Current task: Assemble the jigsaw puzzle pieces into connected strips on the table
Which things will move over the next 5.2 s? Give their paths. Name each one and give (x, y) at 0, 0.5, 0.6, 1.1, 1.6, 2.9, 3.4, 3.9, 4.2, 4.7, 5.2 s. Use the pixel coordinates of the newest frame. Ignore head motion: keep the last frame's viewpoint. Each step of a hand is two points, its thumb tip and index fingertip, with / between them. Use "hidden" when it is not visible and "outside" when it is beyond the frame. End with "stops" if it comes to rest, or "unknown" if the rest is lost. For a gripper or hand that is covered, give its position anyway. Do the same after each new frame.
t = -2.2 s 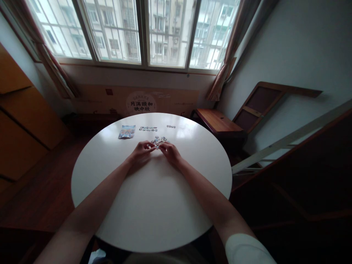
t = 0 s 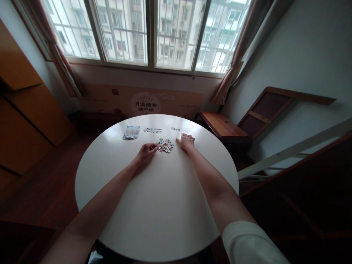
small jigsaw puzzle piece: hidden hidden hidden hidden hidden hidden hidden (152, 146) (151, 145) (160, 147) (161, 148)
left hand: (159, 148)/(159, 149) (159, 149)/(159, 151) (159, 149)/(159, 151) (158, 148)/(159, 150) (154, 146)/(155, 146) (157, 150)/(150, 149) (155, 149)/(150, 149) (152, 146)/(150, 148) (151, 145)/(150, 146) (162, 146)/(159, 149) (162, 147)/(160, 151)
right hand: (176, 138)/(181, 136) (176, 134)/(181, 132) (176, 134)/(181, 132) (180, 136)/(181, 131) (175, 141)/(174, 140) (168, 149)/(165, 149) (168, 150)/(165, 150) (169, 150)/(165, 150) (167, 150)/(164, 150) (164, 151)/(162, 150) (164, 150)/(163, 152)

